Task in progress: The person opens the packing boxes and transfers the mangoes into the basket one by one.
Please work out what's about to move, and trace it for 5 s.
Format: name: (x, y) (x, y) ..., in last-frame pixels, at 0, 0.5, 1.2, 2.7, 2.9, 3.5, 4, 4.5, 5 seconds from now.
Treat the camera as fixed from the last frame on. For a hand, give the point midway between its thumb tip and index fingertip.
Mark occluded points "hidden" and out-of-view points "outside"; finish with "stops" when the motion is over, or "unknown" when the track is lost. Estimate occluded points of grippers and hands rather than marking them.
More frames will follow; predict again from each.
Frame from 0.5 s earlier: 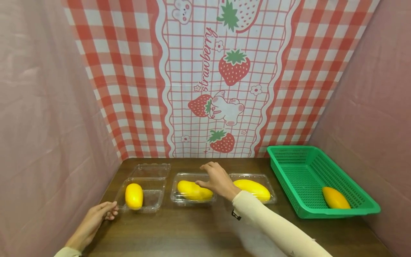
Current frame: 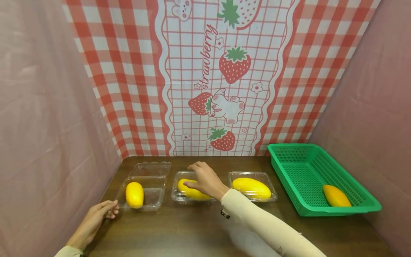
small yellow mango: (135, 195) (135, 195) (135, 195) (134, 192) (135, 192) (136, 192) (136, 191) (137, 190) (140, 187)
right hand: (190, 175) (175, 179) (155, 188) (141, 196) (144, 193) (145, 195) (146, 195) (148, 194) (150, 191)

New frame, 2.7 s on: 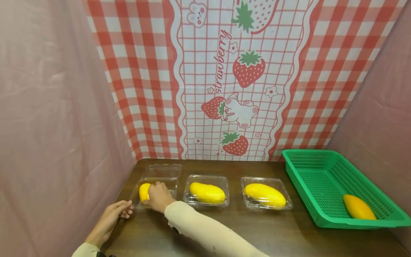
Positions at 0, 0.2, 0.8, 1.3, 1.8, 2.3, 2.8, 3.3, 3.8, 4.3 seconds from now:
small yellow mango: (147, 193) (149, 193) (149, 193) (149, 192) (150, 191) (153, 188) (157, 185) (164, 179) (172, 175) (179, 173)
right hand: (154, 197) (157, 195) (157, 196) (158, 197) (160, 196) (163, 193) (167, 189) (173, 181) (180, 177) (187, 175)

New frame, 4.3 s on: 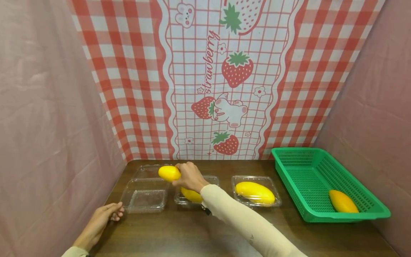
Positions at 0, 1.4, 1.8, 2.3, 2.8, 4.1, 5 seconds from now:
small yellow mango: (170, 173) (187, 171) (196, 169) (202, 169) (209, 168) (231, 165) (253, 165)
right hand: (178, 175) (194, 173) (202, 171) (209, 170) (216, 169) (236, 167) (259, 166)

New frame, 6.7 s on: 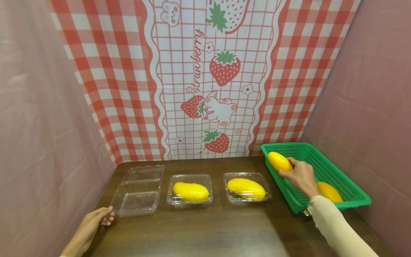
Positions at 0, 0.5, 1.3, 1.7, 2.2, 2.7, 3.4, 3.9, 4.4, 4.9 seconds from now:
small yellow mango: (280, 162) (293, 168) (306, 177) (309, 182) (312, 186) (312, 189) (306, 194) (309, 194) stops
clear plastic clamshell box: (140, 191) (140, 191) (140, 190) (140, 190) (141, 190) (140, 190) (139, 190) (140, 186) (140, 181) (140, 181)
left hand: (119, 210) (119, 210) (119, 210) (119, 210) (119, 209) (119, 209) (118, 208) (119, 203) (122, 204) (146, 213)
right hand: (285, 164) (298, 170) (312, 179) (314, 185) (317, 187) (317, 190) (315, 195) (295, 178) (269, 177) (246, 181)

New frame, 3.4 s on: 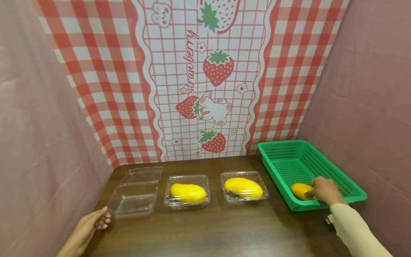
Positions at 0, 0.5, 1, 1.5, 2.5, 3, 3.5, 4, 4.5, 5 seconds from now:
clear plastic clamshell box: (136, 192) (137, 189) (137, 183) stops
left hand: (115, 211) (116, 206) (119, 207) (143, 216) (169, 207) stops
right hand: (312, 192) (292, 176) (265, 176) (242, 180) (196, 194) (180, 196) (178, 198) (175, 196) (173, 201) (174, 199)

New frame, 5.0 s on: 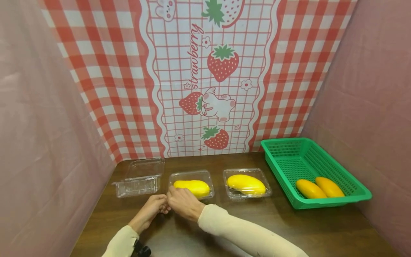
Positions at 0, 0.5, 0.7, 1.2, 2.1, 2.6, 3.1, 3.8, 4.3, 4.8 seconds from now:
clear plastic clamshell box: (191, 186) (193, 186) (192, 187) (191, 188) (191, 182) stops
right hand: (177, 196) (180, 195) (182, 197) (199, 195) (204, 163) (207, 156) (210, 151) (212, 161) (214, 168) (214, 168)

